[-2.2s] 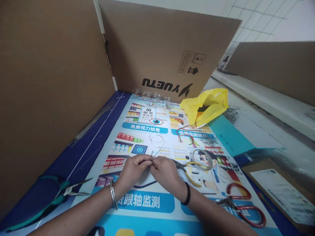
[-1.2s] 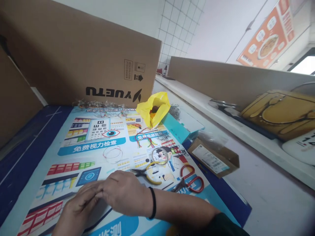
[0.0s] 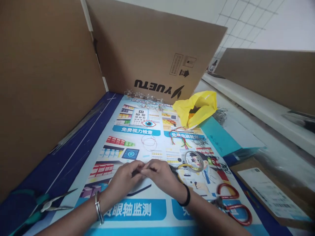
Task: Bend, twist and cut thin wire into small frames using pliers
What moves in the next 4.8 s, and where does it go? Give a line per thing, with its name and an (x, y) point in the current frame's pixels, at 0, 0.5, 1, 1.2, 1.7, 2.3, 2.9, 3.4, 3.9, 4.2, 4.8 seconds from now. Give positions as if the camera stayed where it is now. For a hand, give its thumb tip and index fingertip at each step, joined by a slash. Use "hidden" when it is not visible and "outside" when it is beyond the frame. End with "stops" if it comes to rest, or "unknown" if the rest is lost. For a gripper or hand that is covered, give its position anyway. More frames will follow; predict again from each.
bunch of short thin wires: (144, 168) (146, 166) (148, 167) (148, 168) (149, 178) (148, 177) (149, 179) (149, 178) (148, 172) (145, 173) (145, 170)
left hand: (144, 173)/(146, 169) (142, 173)/(145, 176) (142, 175)/(141, 182) (143, 176)/(140, 183) (148, 192)/(147, 189) (151, 186)/(144, 186) (151, 189)/(149, 190) (152, 188)/(149, 189) (146, 178)/(146, 181) (146, 177)/(151, 177) (147, 172)/(144, 183)
right hand: (142, 170)/(141, 176) (148, 163)/(147, 162) (153, 159)/(152, 164) (153, 158)/(152, 163) (150, 171)/(149, 170) (149, 166)/(149, 167) (151, 169)/(146, 164) (149, 167)/(150, 168) (149, 168)/(147, 169) (147, 171)/(143, 174) (148, 169)/(146, 172)

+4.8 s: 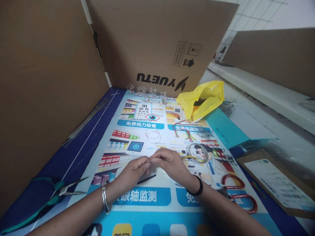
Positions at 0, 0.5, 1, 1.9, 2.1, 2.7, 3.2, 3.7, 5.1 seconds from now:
red-handled scissors: (230, 194) (230, 194) (239, 194) (268, 220) (287, 222) (301, 223) outside (299, 150) (226, 208)
bunch of short thin wires: (150, 161) (156, 164) (156, 160) (226, 171) (246, 182) (253, 183) (264, 147) (258, 126) (144, 172)
left hand: (152, 163)/(149, 173) (153, 166)/(154, 171) (154, 165)/(154, 167) (221, 179)/(219, 177) (256, 192)/(244, 190) (262, 192)/(256, 194) (262, 150)/(261, 155) (272, 128)/(265, 126) (142, 173)/(142, 181)
right hand: (153, 159)/(151, 163) (166, 165)/(162, 160) (244, 198)/(230, 185) (244, 207)/(236, 193) (255, 207)/(242, 195) (257, 202)/(258, 203) (263, 159)/(258, 160) (262, 136)/(260, 143) (149, 176)/(142, 169)

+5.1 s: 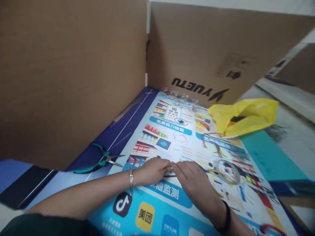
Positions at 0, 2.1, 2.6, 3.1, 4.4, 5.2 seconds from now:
bunch of short thin wires: (172, 168) hidden hidden (163, 169) hidden hidden
bunch of long thin wires: hidden (135, 103) (130, 106) (128, 109) (182, 135) (166, 121)
left hand: (169, 168)/(167, 175) (132, 112)/(130, 108) (125, 112)/(123, 108) (117, 116)/(116, 121) (175, 161)/(176, 163) (172, 158)/(174, 162)

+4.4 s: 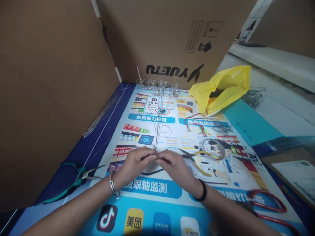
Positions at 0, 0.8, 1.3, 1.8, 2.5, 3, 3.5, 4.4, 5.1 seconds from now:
red-handled scissors: (256, 206) (256, 206) (256, 206) (256, 206) (258, 209) (259, 211) (236, 197) (138, 173) (138, 169)
bunch of long thin wires: (158, 128) (139, 117) (162, 128) (173, 127) (156, 142) (155, 141) (156, 139) (142, 147) (136, 147)
left hand: (156, 157)/(157, 159) (152, 155)/(155, 158) (154, 157)/(157, 162) (163, 169)/(161, 177) (152, 157)/(152, 160) (152, 154)/(153, 158) (149, 155)/(149, 160) (130, 165)/(134, 171) (128, 171)/(126, 176)
right hand: (158, 160)/(158, 163) (158, 162)/(156, 167) (162, 156)/(157, 158) (159, 158)/(160, 165) (220, 164)/(211, 163) (270, 223)/(248, 196) (233, 207)/(223, 184) (134, 181)/(143, 177) (140, 182)/(145, 181)

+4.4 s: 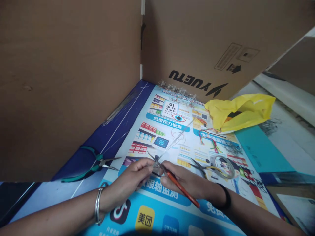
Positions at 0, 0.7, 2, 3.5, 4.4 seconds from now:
red-handled scissors: (170, 176) (161, 171) (158, 166) hidden outside
bunch of long thin wires: (167, 150) (158, 148) (157, 155) (172, 160) (168, 155)
left hand: (155, 165)/(155, 171) (149, 170)/(145, 174) (146, 168)/(142, 173) (150, 135)/(147, 136) (158, 143)/(159, 147)
right hand: (160, 182)/(165, 179) (156, 183)/(161, 183) (154, 180)/(156, 182) (188, 163)/(186, 157) (175, 149)/(174, 148)

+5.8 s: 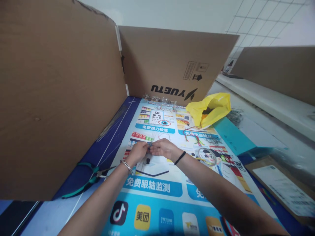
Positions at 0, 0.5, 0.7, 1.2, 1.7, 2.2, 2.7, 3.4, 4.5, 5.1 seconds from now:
bunch of long thin wires: (148, 152) (145, 151) (146, 149) (147, 146) (148, 147) (146, 145) (140, 136) (159, 143) (155, 141) (153, 144)
left hand: (148, 146)/(149, 152) (147, 139)/(147, 144) (149, 139)/(148, 142) (148, 139)/(146, 143) (148, 138)/(146, 143) (145, 137)/(145, 142) (143, 136)/(145, 137) (153, 143)/(155, 144) (154, 144)/(155, 147) (153, 144)/(153, 150)
right hand: (151, 145)/(152, 145) (153, 141)/(154, 138) (153, 138)/(152, 137) (151, 143)/(153, 139) (147, 144)/(149, 141) (146, 147)/(148, 138) (157, 133)/(156, 138) (156, 146)/(154, 149) (151, 145)/(154, 147) (152, 145)/(153, 142)

